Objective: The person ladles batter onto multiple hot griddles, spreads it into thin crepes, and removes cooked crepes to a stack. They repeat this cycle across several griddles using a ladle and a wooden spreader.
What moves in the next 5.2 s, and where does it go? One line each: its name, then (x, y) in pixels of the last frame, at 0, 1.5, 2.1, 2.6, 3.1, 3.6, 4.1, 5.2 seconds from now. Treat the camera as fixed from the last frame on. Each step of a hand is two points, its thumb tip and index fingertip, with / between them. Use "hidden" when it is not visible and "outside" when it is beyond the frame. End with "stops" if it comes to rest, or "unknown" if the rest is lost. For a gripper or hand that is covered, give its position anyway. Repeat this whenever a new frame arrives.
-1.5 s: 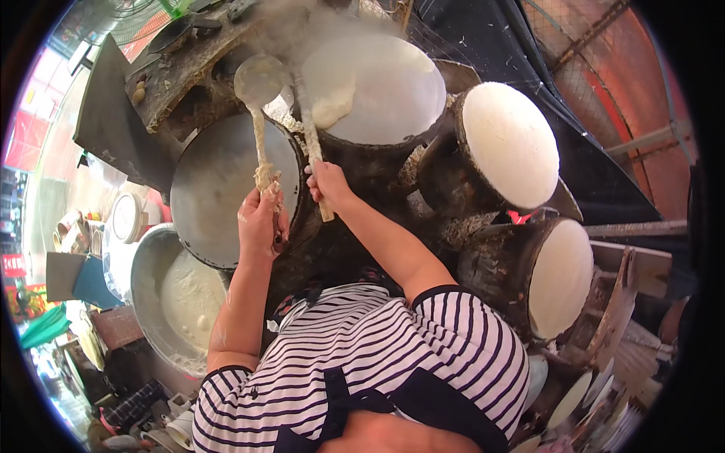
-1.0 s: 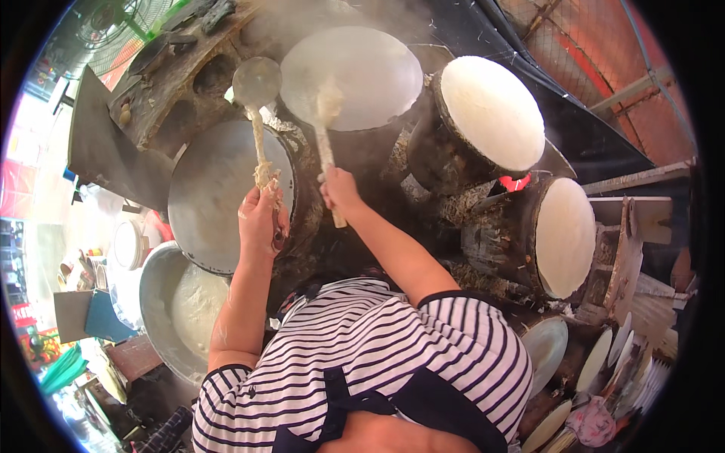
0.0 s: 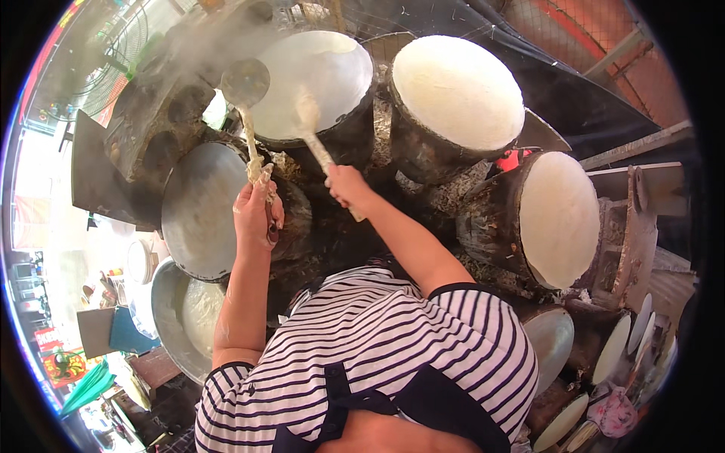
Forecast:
batter-coated metal ladle: (250, 138) (279, 121) (256, 117) (249, 121) (266, 116) (271, 114) (262, 118) (268, 111)
long flat wooden spreader: (319, 151) (358, 125) (358, 93) (356, 55) (360, 76) (376, 74) (359, 78) (355, 122)
left hand: (262, 175)/(272, 185) (287, 155)/(299, 160) (263, 153)/(272, 163) (254, 156)/(266, 155) (269, 149)/(279, 154) (276, 147)/(285, 152) (268, 151)/(276, 159) (279, 130)/(270, 130)
right hand: (329, 165)/(329, 186) (380, 141)/(386, 146) (385, 132)/(380, 107) (374, 76)/(372, 57) (378, 108)/(376, 86) (382, 121)/(388, 97) (372, 108)/(370, 86) (356, 155)/(363, 135)

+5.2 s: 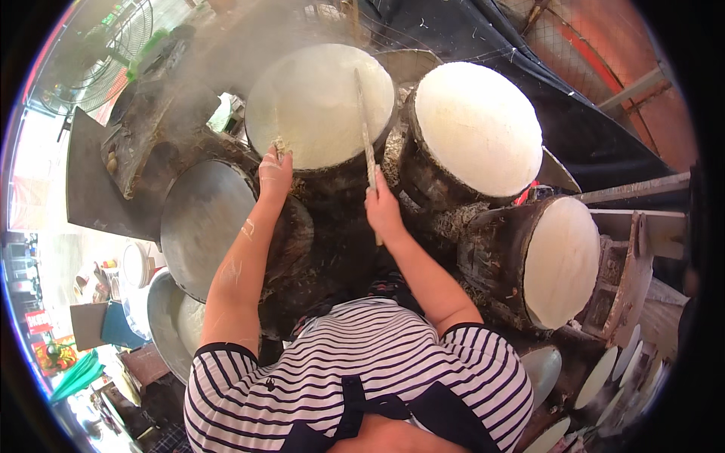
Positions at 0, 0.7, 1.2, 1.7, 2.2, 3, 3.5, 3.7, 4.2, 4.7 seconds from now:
batter-coated metal ladle: (279, 131) (270, 147) (162, 163) (148, 302) (165, 334) (206, 357) (210, 370) (208, 365) (228, 378) (227, 395)
long flat wooden spreader: (368, 147) (307, 169) (370, 100) (399, 112) (215, 274) (200, 326) stops
thin round cooked crepe: (562, 262) (562, 262) (562, 262) (562, 262) (562, 262) (562, 269) (606, 260) (590, 347) (429, 449) (425, 441)
left hand: (289, 154)/(280, 151) (254, 157)/(254, 165) (148, 197)/(149, 216) (151, 333)/(154, 334) (172, 350)/(179, 338) (219, 359)/(216, 347) (220, 360)/(218, 349) (216, 366)/(215, 356) (233, 381)/(235, 372) (231, 394)/(233, 385)
right hand: (370, 190)/(378, 168) (313, 189)/(319, 170) (398, 138)/(388, 118) (406, 145)/(409, 128) (242, 320)/(236, 299) (532, 306)/(542, 300) (606, 320)/(606, 316) (589, 407)/(593, 400) outside outside

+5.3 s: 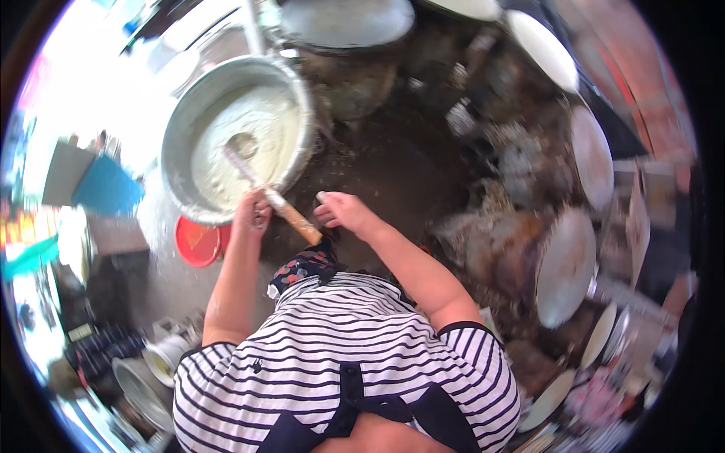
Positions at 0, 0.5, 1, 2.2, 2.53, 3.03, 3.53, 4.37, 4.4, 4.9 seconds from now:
batter-coated metal ladle: (249, 172) (243, 153) (266, 148) (180, 59) (203, 120) (217, 136) (249, 156) (205, 99) (192, 92) (203, 153)
long flat wooden spreader: (272, 196) (293, 130) (295, 136) (247, 27) (268, 80) (263, 87) (296, 127) (259, 86) (251, 77) (241, 72)
left hand: (258, 189)/(264, 187) (258, 162)/(264, 170) (280, 156)/(282, 163) (182, 80)/(189, 84) (207, 134)/(214, 136) (219, 156)/(221, 162) (260, 164)/(262, 168) (208, 121)/(216, 120) (193, 117)/(206, 112) (200, 167)/(201, 175)
right hand: (322, 198)/(318, 203) (314, 140)/(315, 143) (309, 142)/(311, 147) (286, 25)/(269, 28) (329, 75)/(306, 70) (328, 105)/(312, 92) (320, 136)/(320, 136) (291, 98)/(287, 95) (287, 87)/(283, 84) (309, 82)/(286, 70)

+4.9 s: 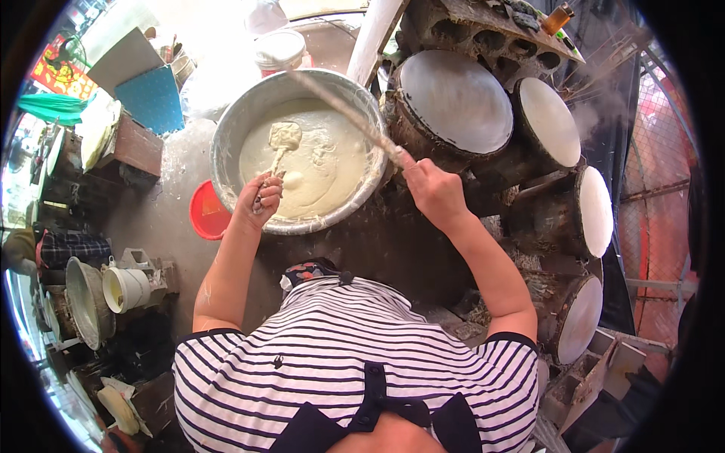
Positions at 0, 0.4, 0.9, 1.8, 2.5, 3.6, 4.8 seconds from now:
batter-coated metal ladle: (278, 161) (266, 148) (513, 240) (500, 421) (510, 417) (542, 407) (561, 391)
long flat wooden spreader: (362, 125) (380, 169) (525, 324) (461, 417) (472, 409) (478, 420) (494, 422)
left hand: (268, 171)/(266, 181) (255, 175)/(258, 188) (476, 238)/(474, 246) (495, 409)/(496, 403) (513, 391)/(519, 400) (529, 395)/(527, 394) (549, 383)/(545, 380)
right hand: (413, 176)/(403, 154) (369, 192)/(368, 186) (469, 337)/(475, 332) (451, 397)/(450, 396) (468, 393)/(467, 397) (472, 404)/(471, 408) (485, 410)/(485, 414)

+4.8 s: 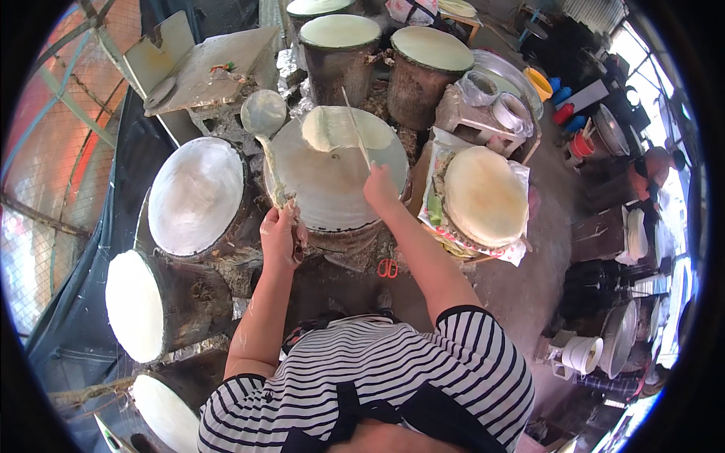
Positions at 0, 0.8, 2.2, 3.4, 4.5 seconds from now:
batter-coated metal ladle: (271, 164) (268, 179) (251, 219) (236, 231) (302, 225)
long flat wooden spreader: (362, 147) (334, 173) (343, 179) (321, 237) (357, 233)
left hand: (290, 202)/(293, 210) (294, 216)/(299, 223) (278, 251)/(287, 259) (246, 269)/(251, 278) (312, 262)/(316, 271)
right hand: (369, 179)/(369, 169) (366, 193)/(360, 189) (390, 172)/(375, 164) (322, 265)/(312, 278) (370, 255)/(363, 275)

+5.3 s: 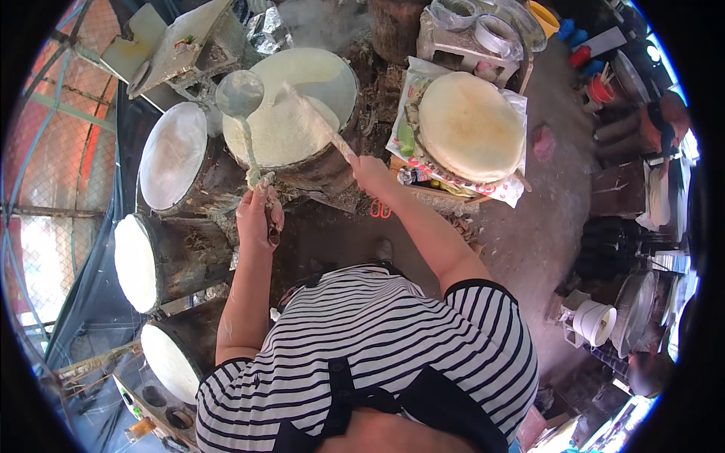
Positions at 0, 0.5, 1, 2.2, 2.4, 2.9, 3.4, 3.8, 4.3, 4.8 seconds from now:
batter-coated metal ladle: (249, 147) (253, 148) (243, 153) (257, 133) (253, 140) (240, 141) (257, 123) (227, 152) (191, 148) (164, 265)
long flat wooden spreader: (332, 136) (332, 129) (342, 123) (349, 107) (351, 103) (312, 111) (306, 158) (285, 159) (313, 116) (205, 213)
left hand: (261, 182)/(268, 192) (266, 182)/(274, 193) (257, 186)/(266, 194) (266, 164)/(272, 175) (262, 171)/(267, 182) (254, 170)/(257, 177) (260, 158)/(252, 145) (206, 170)/(203, 177) (180, 188)/(184, 195) (180, 286)/(191, 276)
right hand: (349, 159)/(357, 173) (356, 161)/(360, 164) (368, 143)/(376, 146) (360, 131)/(361, 115) (360, 126)/(361, 109) (334, 136)/(332, 119) (304, 188)/(309, 174) (294, 182)/(295, 167) (341, 149)/(338, 135) (239, 235)/(232, 213)

